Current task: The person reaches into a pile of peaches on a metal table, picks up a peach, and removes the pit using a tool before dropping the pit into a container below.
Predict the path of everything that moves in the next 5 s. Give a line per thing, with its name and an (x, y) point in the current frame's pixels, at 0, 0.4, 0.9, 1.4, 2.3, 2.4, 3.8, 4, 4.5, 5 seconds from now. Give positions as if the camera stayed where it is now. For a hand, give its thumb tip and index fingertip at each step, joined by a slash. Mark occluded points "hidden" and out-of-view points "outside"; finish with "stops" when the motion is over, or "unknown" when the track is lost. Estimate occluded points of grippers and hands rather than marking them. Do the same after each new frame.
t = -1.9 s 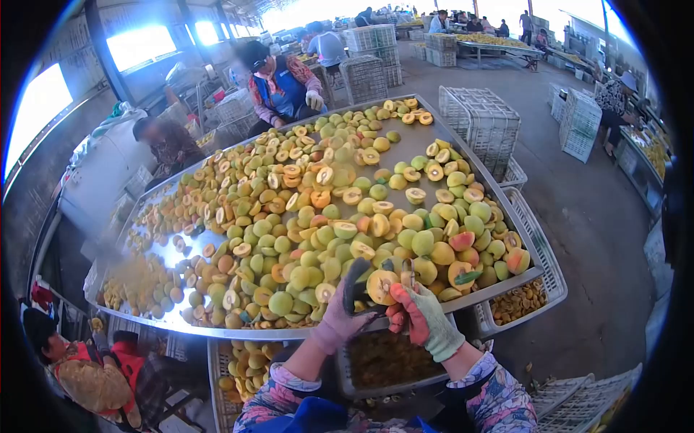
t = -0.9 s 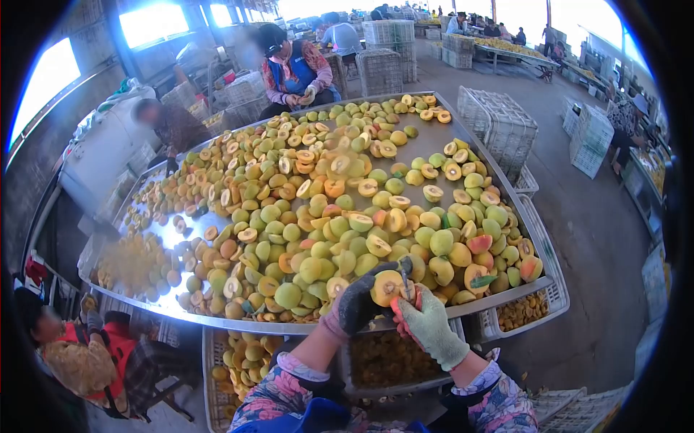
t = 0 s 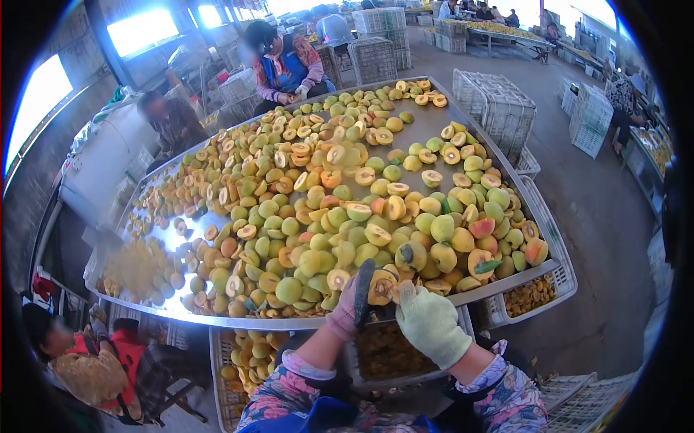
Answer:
metal pitting tool: (396, 294) (387, 305) (384, 308) (379, 312) (374, 315) (376, 314) (382, 311) stops
yellow peach half: (381, 287) (377, 291) (374, 293) (373, 296) (369, 300) (372, 298) (381, 294) (379, 293) stops
left hand: (388, 300)/(372, 260) (384, 299)/(370, 262) (380, 289)/(375, 276) (386, 300)/(375, 262) (381, 291)/(378, 277) (377, 278)/(379, 276) (399, 287)/(393, 277) (395, 279)/(391, 277) (387, 283)/(389, 272) (383, 272)/(386, 266)
right hand: (402, 304)/(408, 296) (386, 319)/(394, 306) (382, 323)/(386, 306) (380, 327)/(386, 313) (378, 331)/(380, 316) (375, 329)/(380, 317) (383, 326)/(390, 315) (385, 322)/(393, 311) (375, 332)/(379, 335) (378, 327)/(384, 313)

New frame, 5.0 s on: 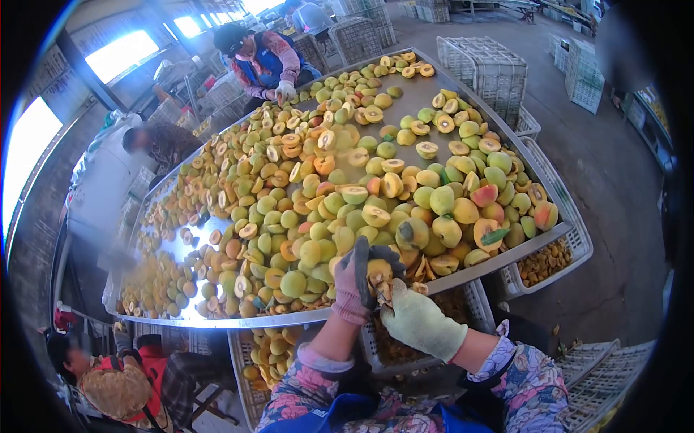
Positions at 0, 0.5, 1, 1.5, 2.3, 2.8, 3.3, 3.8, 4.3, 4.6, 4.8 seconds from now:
metal pitting tool: (384, 294) (381, 287) (380, 300) (404, 317) (406, 323) (401, 313) (404, 322) (419, 307) (419, 300) (402, 306) (391, 307)
yellow peach half: (378, 273) (370, 277) (353, 276) (374, 312) (375, 322) (375, 328) (370, 320) (389, 312) hidden hidden hidden
left hand: (381, 255)/(384, 248) (371, 257)/(374, 254) (334, 243)/(362, 245) (388, 316)/(400, 300) (404, 309)/(404, 304) (383, 317)/(394, 292) (380, 305)/(387, 284) (398, 319)/(394, 296) (285, 340)/(278, 325) (254, 348)/(246, 339) (259, 283)/(247, 270)
right hand: (384, 312)/(389, 297) (390, 296)/(397, 287) (379, 325)/(377, 323) (399, 345)/(397, 342) (402, 341)/(409, 336) (401, 340)/(398, 342) (401, 346)/(401, 346) (427, 319)/(435, 304) (421, 311)/(432, 298) (402, 317)/(410, 305) (393, 316)/(399, 301)

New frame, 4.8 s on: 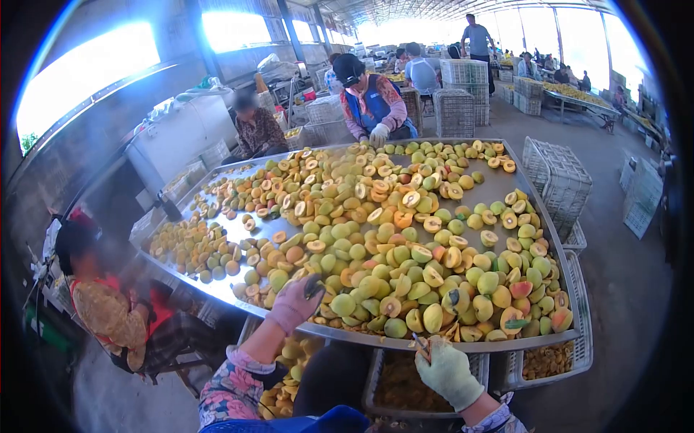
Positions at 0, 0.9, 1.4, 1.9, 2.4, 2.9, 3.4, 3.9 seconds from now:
metal pitting tool: (422, 349) (437, 328) (433, 317) (422, 314) (441, 298) (416, 311) (401, 319) (400, 317)
yellow-green peach half: hidden hidden (411, 293) (408, 311) (400, 294) (407, 304) stops
left hand: (323, 291)/(316, 277) (371, 224)/(385, 207) (409, 312)/(422, 267) (396, 294)/(418, 295) (383, 272)/(414, 281) (397, 282)/(416, 286) (394, 289)/(407, 286) (403, 299)/(407, 288)
right hand: (421, 356)/(430, 346) (429, 331)/(433, 323) (425, 312)/(426, 316) (414, 307)/(410, 314) (426, 304)/(433, 299) (417, 323)/(426, 313) (392, 332)/(400, 328) (388, 333)/(395, 331)

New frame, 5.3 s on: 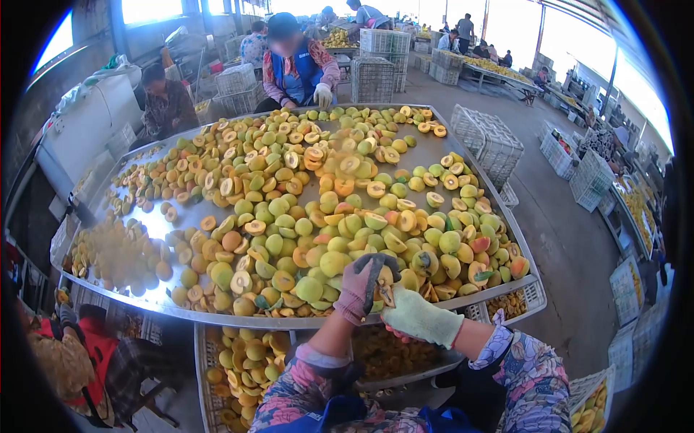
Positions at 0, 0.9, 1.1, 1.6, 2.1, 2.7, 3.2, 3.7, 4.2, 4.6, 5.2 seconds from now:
metal pitting tool: (387, 294) (382, 298) (382, 298) (387, 291) (388, 299) (396, 292) (406, 299) (414, 345) (393, 338) (424, 347) (412, 339)
yellow-green peach half: (384, 278) (386, 278) (384, 280) (384, 276) (384, 285) (386, 281) (367, 272) (319, 312) (372, 327) (408, 363) hidden
left hand: (378, 255)/(389, 259) (379, 257)/(387, 258) (379, 257)/(389, 260) (377, 252)/(387, 255) (394, 275)/(400, 266) (397, 277)/(396, 265) (349, 250)/(373, 251) (307, 302)/(319, 280) (370, 334)/(369, 306) (405, 356)/(409, 330) (301, 366)/(291, 345)
right hand: (382, 312)/(385, 311) (368, 314)/(372, 318) (375, 315)/(378, 309) (381, 311)/(386, 311) (379, 316)/(384, 319) (403, 307)/(405, 300) (408, 310)/(419, 301) (415, 361)/(419, 356) (379, 362)/(381, 341) (418, 357)/(415, 351) (409, 361)/(417, 348)

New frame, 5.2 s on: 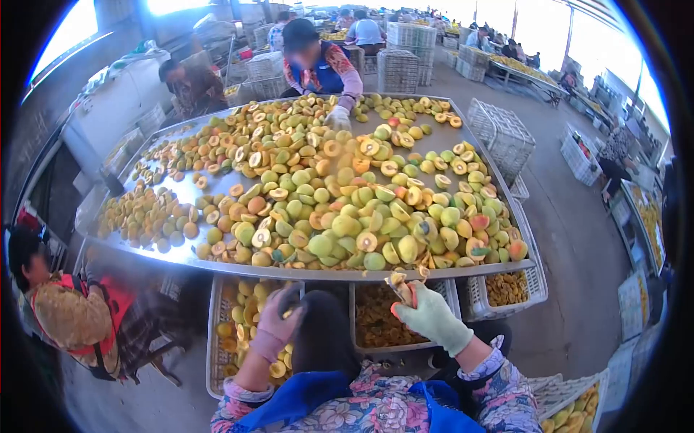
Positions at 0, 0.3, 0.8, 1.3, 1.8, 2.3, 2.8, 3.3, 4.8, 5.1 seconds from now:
metal pitting tool: (402, 290) (417, 299) (426, 296) (439, 269) (432, 259) (454, 228) (464, 222) (467, 238) (414, 228) (405, 228)
orange peach half: hidden hidden hidden hidden hidden hidden hidden (429, 179) (401, 224) (396, 230)
left hand: (303, 308)/(297, 288) (400, 290)/(403, 274) (414, 300)/(421, 284) (368, 220)/(366, 215) (327, 147)/(322, 130) (329, 156)/(328, 147) (363, 136)/(357, 136) (427, 178)/(427, 173) (395, 203)/(410, 214) (407, 237)/(404, 218)
right hand: (397, 309)/(407, 301) (415, 311)/(423, 295) (431, 315)/(435, 294) (434, 285)/(436, 279) (430, 270)/(423, 259) (449, 241)/(439, 235) (458, 233)/(451, 228) (459, 247)/(452, 240) (414, 237)/(419, 224) (409, 238)/(415, 229)

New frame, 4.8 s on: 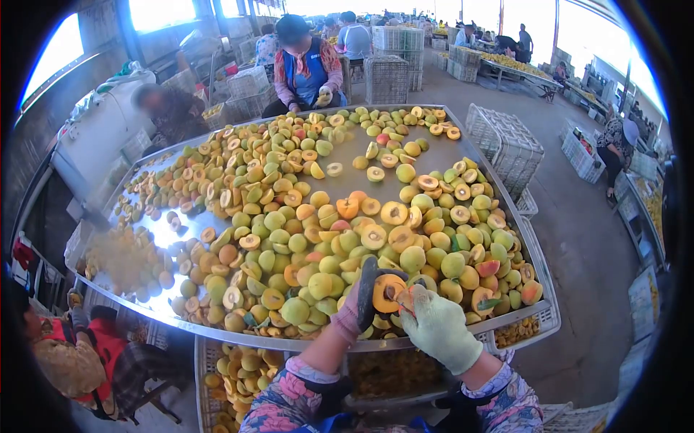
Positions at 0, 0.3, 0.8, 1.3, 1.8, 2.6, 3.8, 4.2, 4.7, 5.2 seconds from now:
metal pitting tool: (404, 302) (394, 301) (393, 306) (391, 313) (391, 310) (392, 308) (383, 317) (383, 328) (417, 358) (418, 390)
orange peach half: (389, 293) (384, 295) (385, 296) (382, 301) (384, 299) (386, 299) (380, 292) (378, 289) (376, 308) hidden
left hand: (379, 268)/(400, 276) (397, 304)/(394, 279) (390, 300)/(393, 283) (392, 305)/(390, 280) (393, 309)/(389, 284) (385, 284)/(389, 285) (364, 265)/(393, 277) (355, 263)/(392, 271) (365, 281)/(387, 287) (255, 365)/(243, 348)
right hand: (405, 313)/(412, 297) (399, 313)/(406, 301) (390, 327)/(398, 322) (393, 330)/(394, 315) (391, 328)/(398, 312) (398, 323)/(399, 311) (368, 333)/(372, 334) (373, 348)/(373, 346) (414, 375)/(426, 361) (422, 402)/(429, 395)

